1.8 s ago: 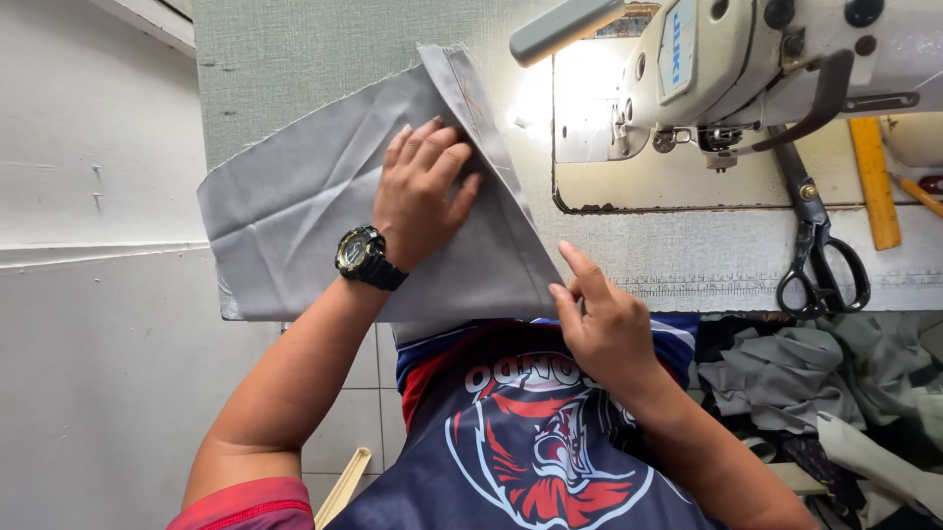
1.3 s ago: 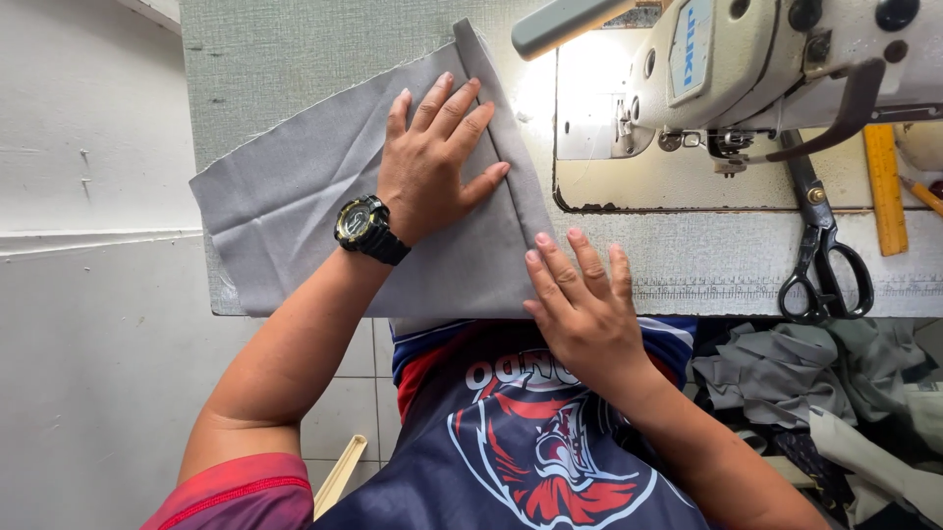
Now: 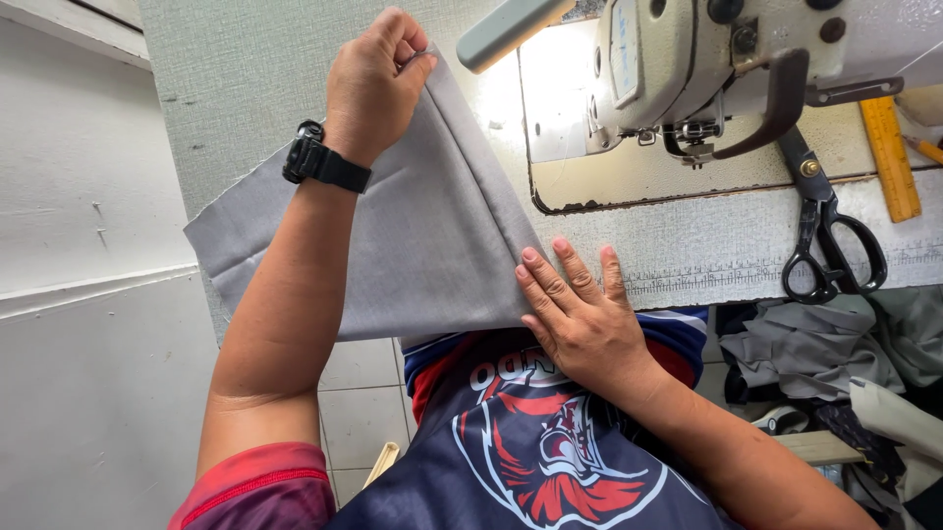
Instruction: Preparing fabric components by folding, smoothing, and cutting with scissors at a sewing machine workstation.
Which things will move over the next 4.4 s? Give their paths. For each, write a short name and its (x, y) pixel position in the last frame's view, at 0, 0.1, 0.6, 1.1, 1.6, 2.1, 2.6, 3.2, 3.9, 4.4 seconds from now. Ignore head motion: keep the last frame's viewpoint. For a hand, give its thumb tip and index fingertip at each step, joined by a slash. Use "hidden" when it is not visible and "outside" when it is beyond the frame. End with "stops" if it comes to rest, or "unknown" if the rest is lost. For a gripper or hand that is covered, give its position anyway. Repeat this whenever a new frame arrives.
gray fabric piece: (398, 213) (397, 212) (399, 214) (408, 256) (411, 262) (403, 252) (410, 253) (341, 243) (330, 214) (325, 130)
left hand: (431, 61)/(419, 61) (429, 65)/(421, 56) (430, 66)/(412, 29) (467, 143)/(452, 115) (493, 161)/(455, 91) (477, 153)/(446, 78) (500, 175)/(445, 67) (494, 238)/(438, 135) (317, 291)/(244, 267) (346, 156)/(276, 86)
right hand: (523, 317)/(515, 270) (523, 318)/(516, 272) (463, 289)/(479, 203) (484, 311)/(497, 224) (505, 349)/(519, 277) (513, 354)/(528, 284) (513, 354)/(527, 284) (478, 216)/(479, 178) (419, 100)/(388, 84) (438, 48)/(428, 3)

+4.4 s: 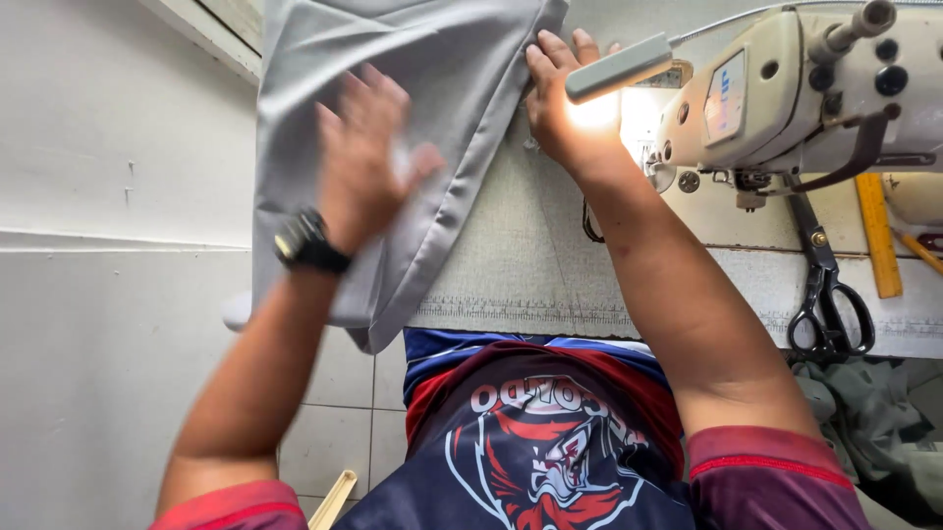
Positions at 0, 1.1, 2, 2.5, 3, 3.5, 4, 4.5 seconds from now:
gray fabric piece: (420, 132) (366, 173) (364, 209) (443, 397) (497, 235) (466, 212) (497, 214) (510, 210)
left hand: (435, 158)/(398, 85) (466, 299)/(432, 227) (29, 386)/(61, 388) unknown
right hand: (531, 86)/(529, 49) (515, 83)/(519, 28) (527, 250)/(527, 224) (817, 426)/(778, 385) (669, 250)/(660, 241) (760, 259)/(761, 246) (723, 240)/(709, 230) (734, 243)/(714, 226)

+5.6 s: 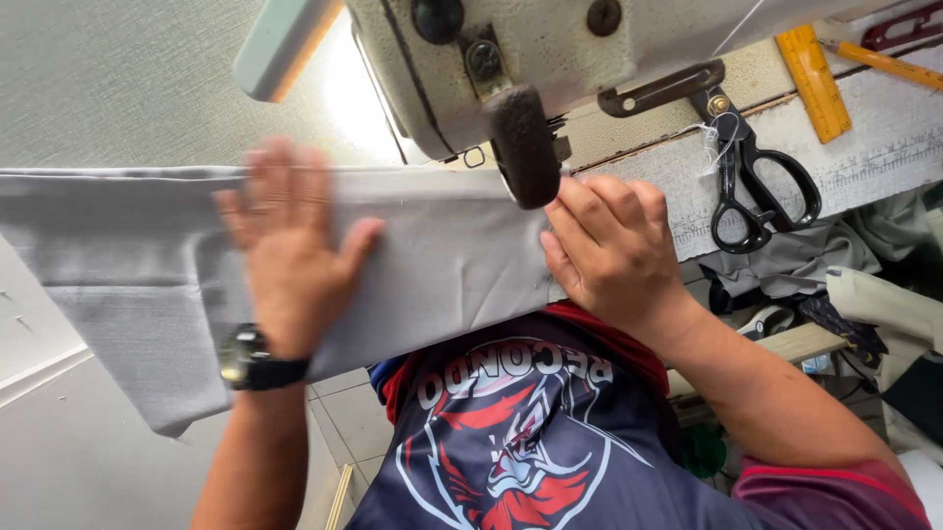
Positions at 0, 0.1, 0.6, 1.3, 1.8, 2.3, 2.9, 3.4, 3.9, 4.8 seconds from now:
gray fabric piece: (368, 272) (307, 272) (264, 285) (281, 288) (284, 289) (283, 292) (285, 289) (307, 290) (313, 287) (337, 288)
left hand: (377, 224)/(320, 157) (267, 212)/(172, 161) (432, 231)/(418, 188) (522, 286)/(488, 201) (521, 296)/(489, 210) (514, 303)/(490, 215) (475, 275)/(432, 196) (199, 218)/(85, 181) (124, 236)/(72, 203) (214, 233)/(193, 245)
right hand: (544, 229)/(553, 214) (528, 214)/(542, 204) (504, 198)/(496, 157) (477, 151)/(527, 84) (497, 170)/(504, 102) (541, 142)/(503, 138) (495, 233)/(492, 207) (504, 235)/(501, 213) (513, 235)/(510, 209) (559, 225)/(558, 202)

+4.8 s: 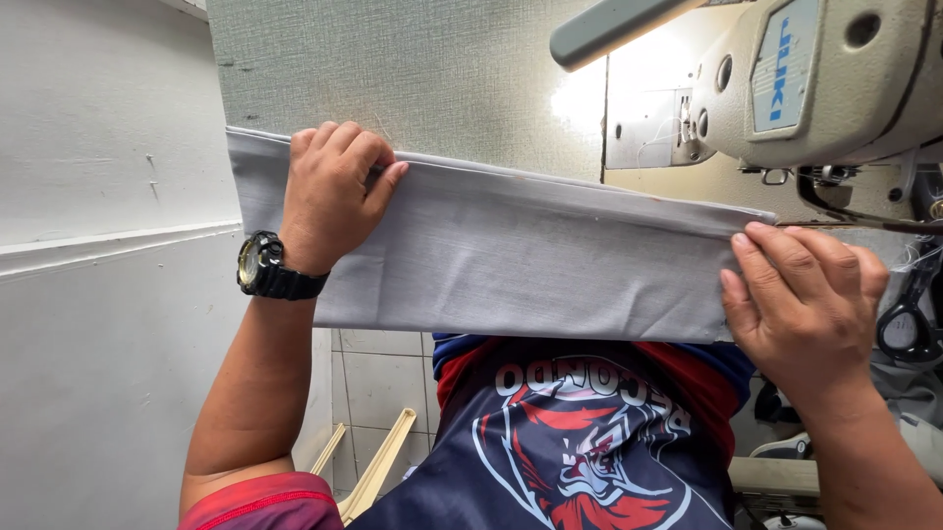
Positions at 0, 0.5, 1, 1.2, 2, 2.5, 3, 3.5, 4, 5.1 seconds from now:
gray fabric piece: (494, 250) (539, 252) (536, 255) (543, 254) (552, 246) (523, 254) (519, 256) (563, 279) (550, 271) (330, 236)
left hand: (403, 164)/(383, 169) (283, 168)/(271, 145) (347, 182)/(275, 127) (315, 160)/(220, 119) (554, 268)/(537, 173) (420, 201)/(393, 141) (431, 202)/(422, 163) (565, 215)/(569, 204) (526, 212)/(531, 210) (450, 477)/(453, 457)

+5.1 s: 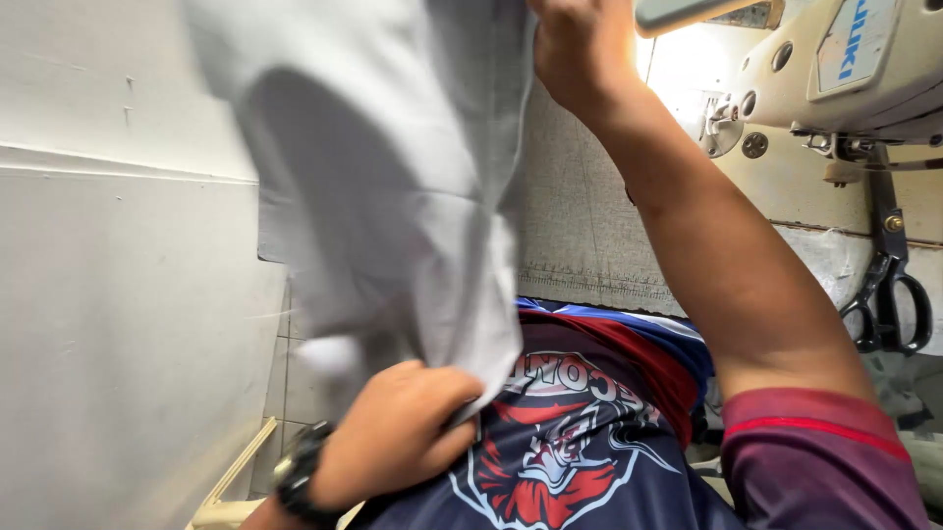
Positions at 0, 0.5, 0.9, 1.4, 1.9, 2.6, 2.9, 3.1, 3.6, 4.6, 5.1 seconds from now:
gray fabric piece: (390, 169) (456, 201) (460, 188) (480, 213) (520, 154) (545, 124) (550, 119) (547, 123) (552, 121) (543, 130) (541, 129)
left hand: (471, 427)/(474, 409) (529, 37)/(530, 22) (520, 41)/(528, 10) (592, 147)/(581, 60) (671, 209)/(677, 124) (706, 187)/(717, 87) (705, 184)/(720, 83) (704, 186)/(722, 80) (706, 186)/(725, 78) (703, 192)/(714, 92) (702, 194)/(723, 86)
right hand: (576, 27)/(566, 25) (576, 219)/(600, 177) (581, 281)/(580, 247) (676, 228)/(686, 219) (721, 128)/(745, 97) (777, 121)/(799, 115) (767, 160)/(781, 165) (769, 161)/(781, 171) (777, 173)/(784, 196) (854, 150)/(873, 219) unknown

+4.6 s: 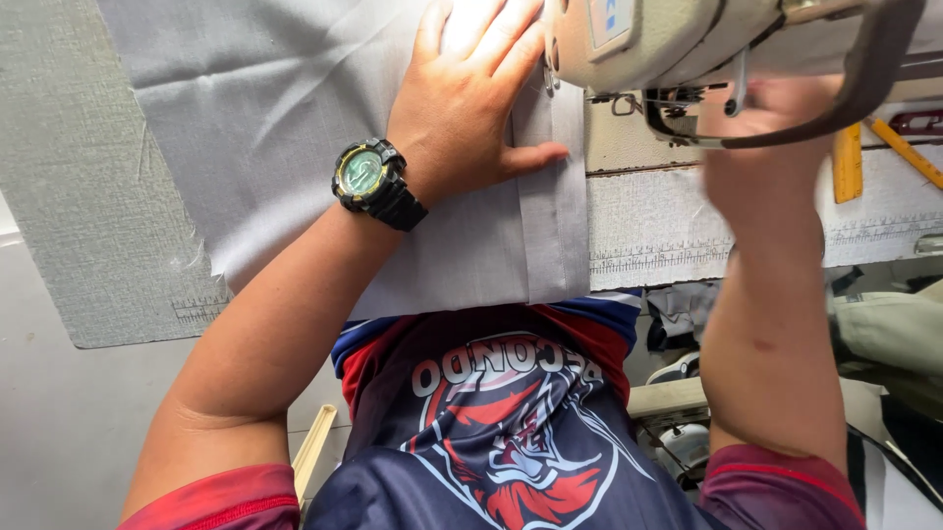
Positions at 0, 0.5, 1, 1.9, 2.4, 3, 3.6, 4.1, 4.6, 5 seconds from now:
gray fabric piece: (354, 125) (351, 125) (352, 118) (353, 159) (348, 158) (346, 160) (338, 141) (346, 147) (347, 151) (335, 141)
left hand: (563, 157)/(543, 33) (564, 159)/(549, 25) (563, 159)/(551, 25) (538, 216)/(540, 150) (533, 219)/(538, 152) (532, 217)/(537, 147) (528, 186)/(536, 109) (536, 210)/(543, 154) (532, 201)/(540, 146) (532, 174)/(538, 114)

